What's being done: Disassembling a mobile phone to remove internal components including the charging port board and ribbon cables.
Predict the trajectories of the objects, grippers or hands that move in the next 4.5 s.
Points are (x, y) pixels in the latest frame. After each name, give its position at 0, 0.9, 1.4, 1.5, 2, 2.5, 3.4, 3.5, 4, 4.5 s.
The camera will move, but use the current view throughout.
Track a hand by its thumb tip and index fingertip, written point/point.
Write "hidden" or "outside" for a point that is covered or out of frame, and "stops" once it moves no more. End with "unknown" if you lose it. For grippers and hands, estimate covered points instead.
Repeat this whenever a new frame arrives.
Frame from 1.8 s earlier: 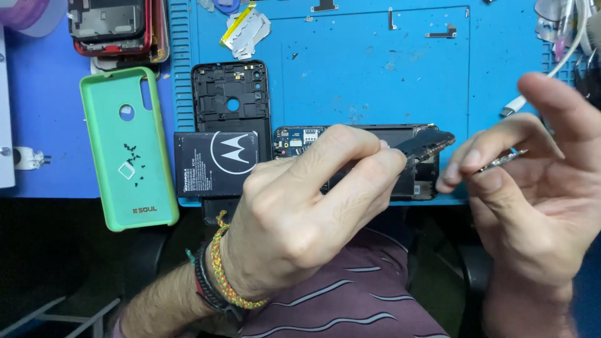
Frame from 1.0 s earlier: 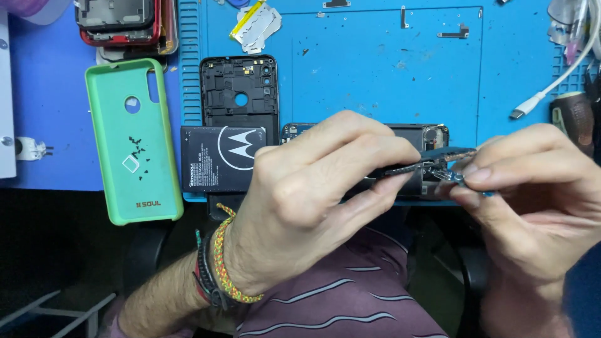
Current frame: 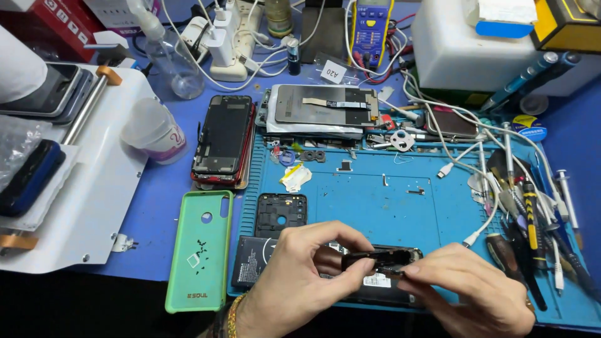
black plastic speaker cover: (381, 256) (374, 265) (372, 263) (372, 263) (377, 271) (373, 274) (386, 289) (390, 294) (401, 297) (402, 300)
blue charging port board: (393, 269) (382, 278) (392, 270) (393, 272) (413, 286) (397, 275) (414, 287) (417, 293) (425, 301) (413, 291)
left hand: (372, 263)/(372, 255) (369, 270)/(369, 262) (366, 267)/(368, 261) (366, 268)/(370, 260) (371, 277)/(374, 266) (368, 282)/(378, 269) (387, 306)/(381, 282) (391, 308)/(381, 288) (390, 305)/(383, 295) (392, 309)/(386, 298)
right hand: (397, 282)/(409, 266) (400, 278)/(394, 272) (402, 273)/(414, 267) (406, 277)/(412, 271) (424, 288)/(439, 274) (407, 274)/(418, 262) (423, 310)/(422, 292) (431, 326)/(427, 302) (431, 312)/(443, 312) (429, 310)/(434, 293)

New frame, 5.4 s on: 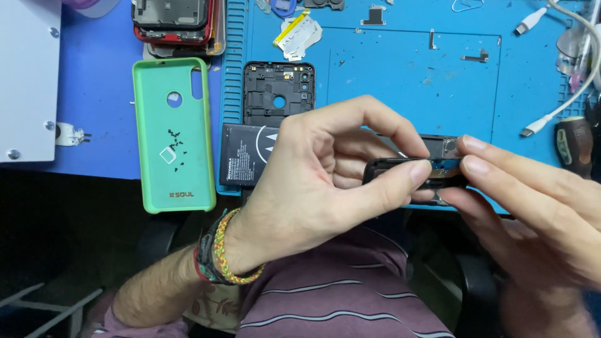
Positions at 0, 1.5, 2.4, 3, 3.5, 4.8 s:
black plastic speaker cover: (418, 177) (466, 188) (462, 192) (455, 190) (458, 174) (441, 137)
blue charging port board: (444, 168) hidden hidden hidden hidden (455, 115)
left hand: (425, 176)/(419, 159) (432, 200)/(447, 183) (427, 198)/(447, 187) (412, 198)/(439, 186) (428, 182)/(446, 169) (434, 113)/(427, 102)
right hand: (445, 190)/(475, 163) (463, 199)/(526, 145) (472, 213)/(483, 193) (467, 206)/(475, 184) (475, 186)/(480, 172) (472, 124)/(494, 104)

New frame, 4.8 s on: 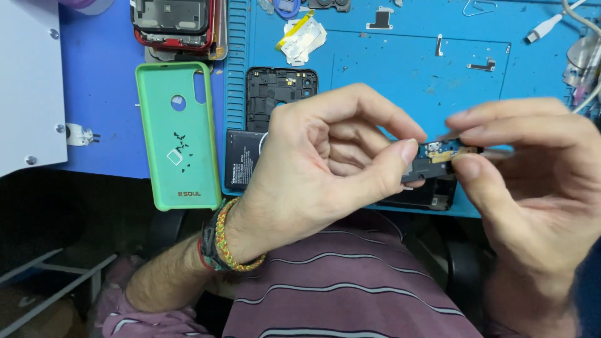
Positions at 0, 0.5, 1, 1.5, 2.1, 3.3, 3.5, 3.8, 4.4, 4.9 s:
black plastic speaker cover: (428, 169) (430, 185) (444, 185) (445, 178) (447, 186) (433, 172) (431, 176) (434, 181) (433, 182) (439, 181)
blue charging port board: (443, 150) (439, 171) (463, 164) (478, 157) (500, 171) (454, 151) (452, 152) (460, 162) (457, 160) (501, 151)
left hand: (420, 157)/(416, 143) (425, 169)/(419, 161) (426, 168)/(418, 161) (423, 167)/(416, 161) (429, 170)/(427, 167) (422, 171)/(443, 142) (418, 173)/(442, 114) (422, 177)/(444, 124) (429, 178)/(446, 123) (425, 175)/(443, 117)
right hand: (460, 153)/(483, 135) (468, 194)/(458, 155) (497, 175)/(476, 147) (507, 175)/(493, 146) (531, 200)/(530, 157) (459, 183)/(444, 155) (448, 189)/(442, 160) (473, 195)/(444, 164) (475, 199)/(446, 164) (480, 200)/(443, 166)

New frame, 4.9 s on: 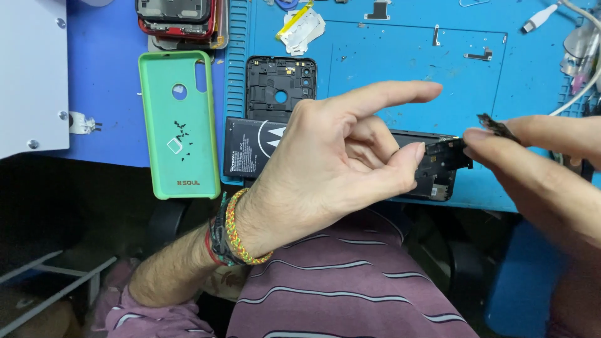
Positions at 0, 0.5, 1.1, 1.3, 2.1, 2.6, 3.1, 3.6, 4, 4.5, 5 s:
black plastic speaker cover: (436, 158) (435, 165) (422, 166) (423, 165) (425, 162) (421, 168) (422, 165) (418, 167) stops
blue charging port board: (498, 129) (458, 141) (454, 138) (445, 132) (462, 133) (434, 134) (497, 125) (488, 120) (475, 133) (494, 128) (518, 113)
small black rubber gasket: hidden hidden hidden hidden hidden hidden (479, 152) (493, 142) (467, 151) (461, 132) (459, 117)
left hand: (421, 152)/(439, 94) (421, 161)/(446, 102) (416, 155)/(433, 94) (415, 159)/(436, 99) (416, 151)/(434, 94) (413, 150)/(433, 92) (406, 159)/(424, 117) (444, 153)/(443, 129) (463, 152)/(457, 153) (450, 144)/(447, 137) (445, 131)/(446, 118)
right hand: (478, 179)/(440, 147) (501, 188)/(441, 145) (448, 173)/(433, 140) (438, 165)/(432, 142) (473, 170)/(443, 141) (441, 159)/(433, 146) (489, 157)/(504, 142) (500, 145)/(492, 142) (462, 154)/(475, 146) (466, 143)/(519, 132) (494, 130)/(503, 131)

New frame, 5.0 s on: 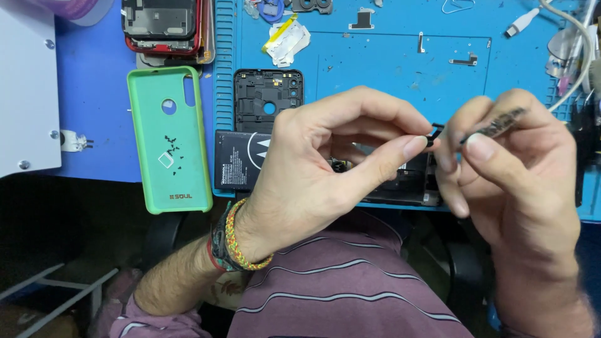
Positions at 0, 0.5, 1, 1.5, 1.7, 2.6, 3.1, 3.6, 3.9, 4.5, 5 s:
blue charging port board: (495, 126) (447, 145) (441, 153) (439, 148) (440, 148) (454, 149) (449, 145) (448, 150) (454, 157) (440, 157) (435, 157)
small black rubber gasket: (435, 132) (435, 141) (442, 141) (443, 138) (446, 136) (465, 141) (463, 143) (455, 150) (459, 158) (457, 160) (453, 155)
left hand: (421, 146)/(422, 134) (424, 151)/(425, 138) (423, 151)/(427, 144) (425, 148)/(425, 138) (425, 151)/(425, 141) (432, 150)/(441, 125) (441, 153)/(439, 143) (435, 139)/(431, 136) (436, 143)/(435, 139) (434, 160)/(436, 162) (440, 175)/(419, 175)
right hand: (472, 143)/(482, 143) (424, 160)/(475, 132) (425, 175)/(463, 163) (416, 166)/(466, 149) (417, 168)/(475, 135) (464, 149)/(478, 139) (456, 151)/(478, 137) (452, 165)/(476, 137) (463, 152)/(465, 143) (457, 163)/(465, 153) (463, 160)/(464, 157)

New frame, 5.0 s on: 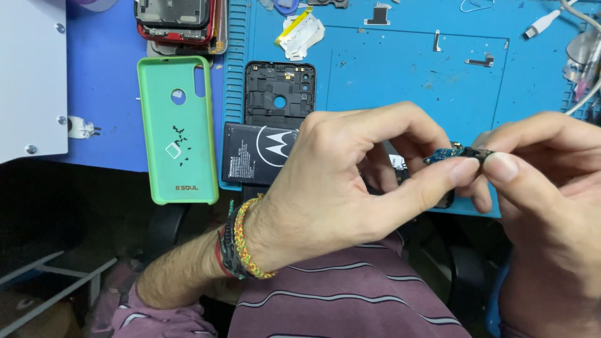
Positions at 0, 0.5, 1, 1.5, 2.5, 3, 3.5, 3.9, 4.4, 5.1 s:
blue charging port board: (455, 154) (454, 155) (464, 153) (458, 167) (455, 147) (489, 146) (484, 160) (506, 166) (501, 166) (413, 172)
small black rubber gasket: (474, 153) (469, 155) (469, 158) (469, 161) (485, 151) (492, 146) (495, 159) (509, 165) (507, 165) hidden
left hand: (465, 171)/(440, 171) (457, 163)/(441, 168) (465, 169)/(447, 190) (445, 151)/(424, 190) (459, 158)/(429, 166) (445, 161)/(431, 163) (444, 174)/(436, 168) (449, 182)/(448, 176) (456, 180)/(447, 189) (397, 175)/(377, 155)
right hand: (482, 159)/(482, 156) (496, 162)/(467, 157) (468, 156)/(473, 167) (492, 163)/(473, 166) (459, 141)/(465, 154) (477, 163)/(470, 159) (493, 131)/(490, 118) (484, 189)/(487, 154) (498, 176)/(480, 179) (420, 185)/(432, 173)

